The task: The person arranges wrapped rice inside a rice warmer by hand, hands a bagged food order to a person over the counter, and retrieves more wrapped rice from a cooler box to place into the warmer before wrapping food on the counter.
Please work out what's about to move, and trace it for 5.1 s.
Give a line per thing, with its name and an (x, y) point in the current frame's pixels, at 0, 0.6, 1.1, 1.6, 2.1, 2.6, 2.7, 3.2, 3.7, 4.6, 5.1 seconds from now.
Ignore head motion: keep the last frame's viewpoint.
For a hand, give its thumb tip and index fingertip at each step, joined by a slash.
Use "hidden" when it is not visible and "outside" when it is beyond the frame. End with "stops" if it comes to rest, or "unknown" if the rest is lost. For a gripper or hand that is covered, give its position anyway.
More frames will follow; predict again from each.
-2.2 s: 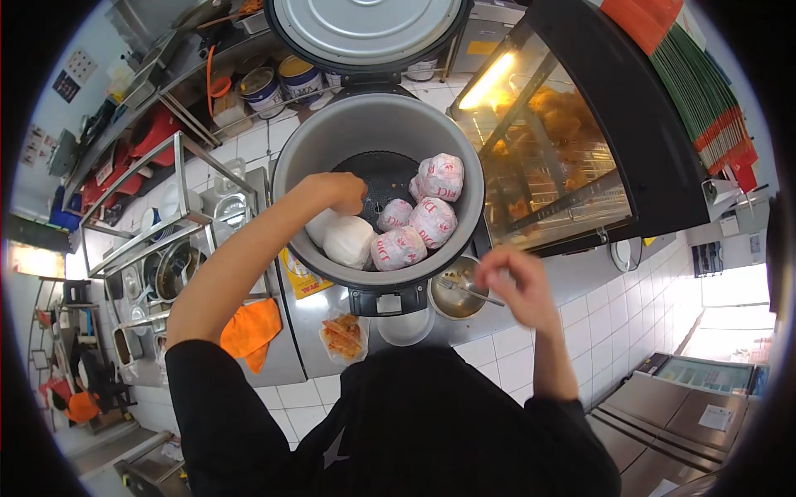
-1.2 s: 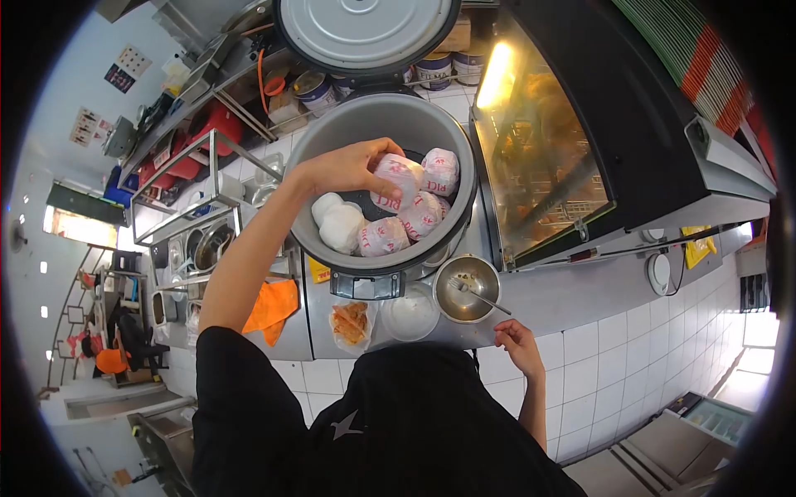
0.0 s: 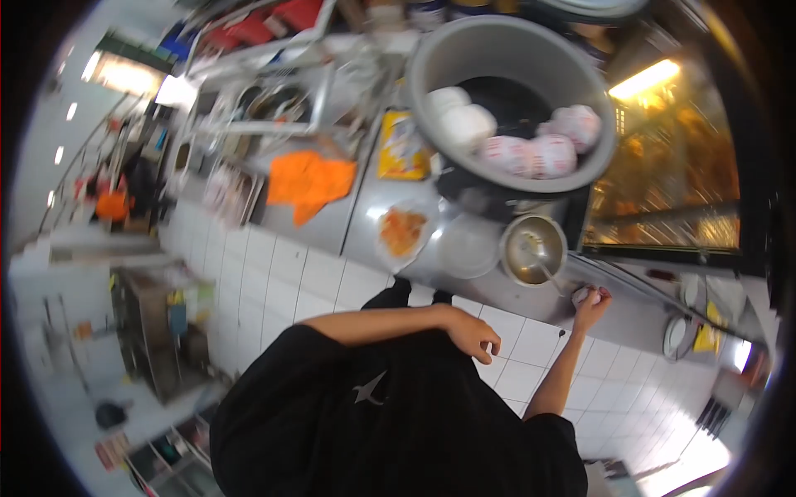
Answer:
orange cloth: hidden (246, 245) (261, 232) (271, 250) (306, 192) stops
white wrapped rice ball: hidden hidden (296, 219) (296, 219) (296, 219) (353, 201) (348, 202) (314, 210) (311, 215) hidden hidden
blue and white cooler lid: hidden (426, 262) (426, 262) (426, 262) (426, 262) (426, 262) (426, 262) (426, 262) (426, 262) (439, 276) (454, 284)
left hand: (488, 365)/(494, 352) (320, 342)/(331, 345) (315, 333)/(318, 334) (317, 319)/(321, 321) (318, 330)/(321, 331) (316, 325)/(319, 326) (317, 318)/(320, 318) (282, 253)/(285, 248) (307, 320)/(312, 320) (367, 292)/(370, 291) (415, 207)/(419, 200)
right hand: (599, 291)/(601, 291) (432, 325)/(434, 324) (288, 226)/(290, 211) (281, 233)/(290, 217) (276, 258)/(278, 251) (352, 208)/(360, 192) (348, 210)/(355, 192) (312, 216)/(318, 200) (315, 228)/(319, 215) (425, 265)/(424, 266) (437, 265)/(443, 253)

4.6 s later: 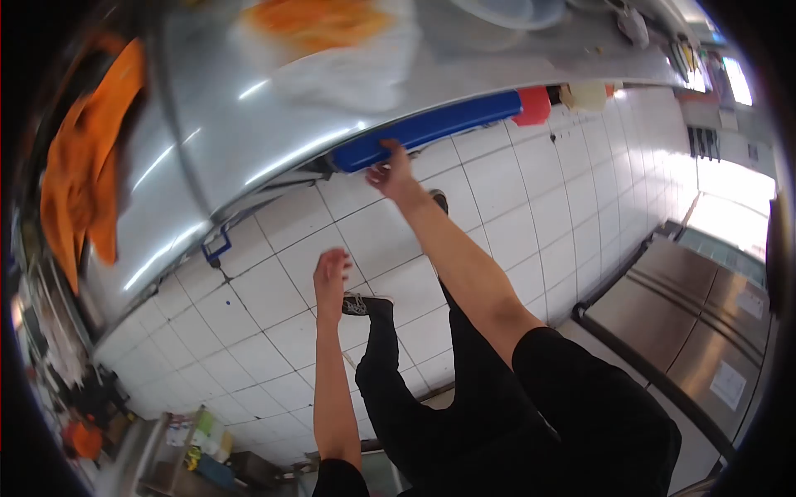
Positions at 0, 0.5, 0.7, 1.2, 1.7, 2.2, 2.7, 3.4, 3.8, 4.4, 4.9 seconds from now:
blue and white cooler lid: (425, 129) (497, 82) (434, 60) (529, 26) (529, 26) (529, 26) (529, 26) (529, 26) (529, 26) (529, 26) hidden
white wrapped rice ball: hidden hidden hidden (385, 93) (441, 112) (494, 186) (510, 160) (511, 201) (513, 200) (511, 206) (531, 218)
white wrapped rice ball: hidden hidden hidden hidden (459, 89) (412, 96) (465, 111) (501, 185) (504, 184) (501, 190) (519, 203)
white wrapped rice ball: hidden hidden hidden hidden (459, 88) (459, 88) (459, 88) (421, 91) (432, 72) (451, 86) (457, 80)
left hand: (338, 254)/(341, 250) (305, 26)/(302, 26) (331, 42)/(323, 40) (396, 102)/(388, 82) (449, 106)/(435, 99) (417, 93)/(408, 81) (468, 114)/(455, 100) (436, 78)/(421, 82) (451, 65)/(438, 68) (472, 74)/(461, 74) (469, 67)/(467, 71)
right hand: (384, 139)/(381, 148) (431, 80)/(420, 61) (455, 141)/(455, 117) (486, 166)/(483, 150) (486, 153)/(482, 144) (499, 178)/(486, 176) (522, 156)/(503, 148) (516, 187)/(498, 182) (520, 188)/(502, 181) (517, 194)/(501, 187) (537, 206)/(523, 198)

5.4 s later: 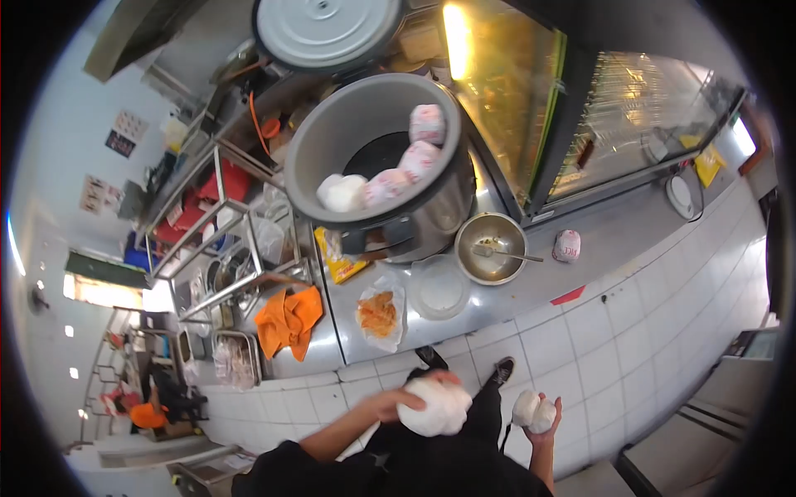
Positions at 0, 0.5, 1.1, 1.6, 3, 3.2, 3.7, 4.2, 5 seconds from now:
white wrapped rice ball: (542, 414) (529, 383) (555, 317) (552, 321) (553, 327) (562, 315) (364, 105) (359, 167) (343, 159)
white wrapped rice ball: (526, 409) (515, 370) (539, 318) (536, 323) (535, 324) (540, 313) (333, 121) (344, 163) (329, 161)
white wrapped rice ball: (434, 406) (336, 120) (355, 175) (352, 168) (346, 177) (348, 164) (248, 213) (258, 298) (284, 298)
left hand: (423, 404)/(457, 378) (329, 122)/(353, 106) (351, 173)/(375, 178) (347, 166)/(365, 171) (341, 182)/(357, 168) (349, 164)/(356, 150) (215, 199)/(243, 188) (227, 288)/(249, 275) (237, 304)/(254, 284)
right hand: (561, 396)/(541, 393) (551, 369)/(529, 356) (571, 299)/(545, 295) (567, 302)/(541, 299) (575, 304)/(548, 301) (587, 296)/(557, 288) (357, 72)/(344, 95) (337, 136)/(350, 148) (319, 156)/(334, 153)

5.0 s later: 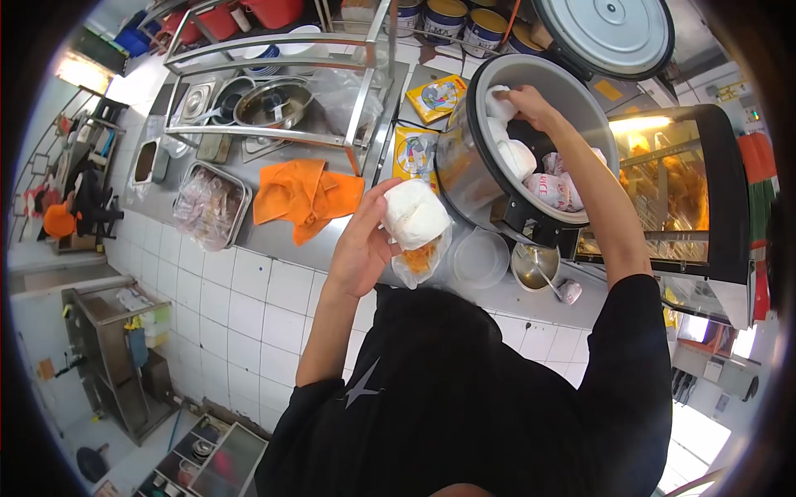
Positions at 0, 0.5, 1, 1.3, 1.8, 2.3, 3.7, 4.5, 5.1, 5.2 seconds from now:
white wrapped rice ball: (414, 214) (379, 239) (375, 251) (373, 256) (356, 259) (332, 246) stops
left hand: (375, 197)/(399, 181) (389, 268)/(369, 210) (390, 287)/(367, 220) (383, 288)/(359, 227) (318, 261)/(315, 260) (305, 247)/(303, 244) (319, 258)/(317, 249) (335, 258)/(330, 235) (326, 250)/(321, 246) (325, 247)/(321, 244)
right hand: (496, 91)/(498, 95) (497, 89)/(495, 95) (506, 71)/(519, 63) (386, 231)/(371, 229) (360, 242)/(351, 233) (348, 234)/(345, 226) (343, 250)/(339, 241) (353, 249)/(351, 242) (340, 246)/(340, 239) (338, 243)/(339, 237)

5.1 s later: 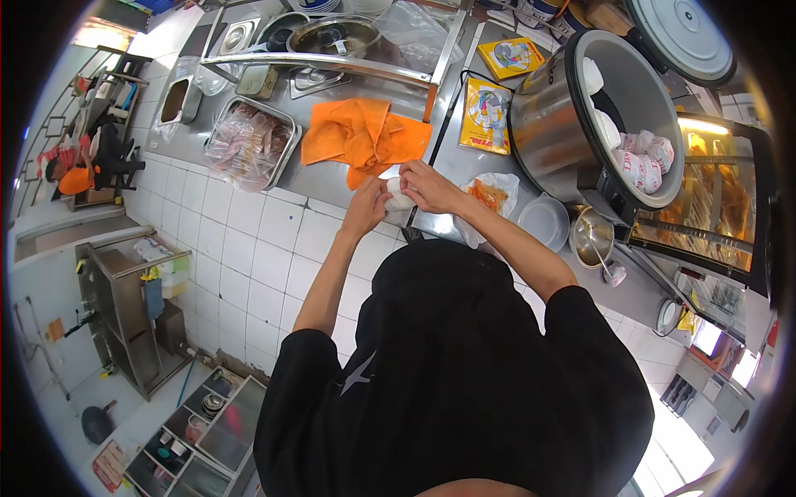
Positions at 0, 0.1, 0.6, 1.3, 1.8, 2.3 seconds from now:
left hand: (389, 197)/(384, 192) (388, 193)/(383, 189) (389, 193)/(387, 184) (381, 215)/(380, 200) (376, 195)/(379, 189) (381, 190)/(382, 186)

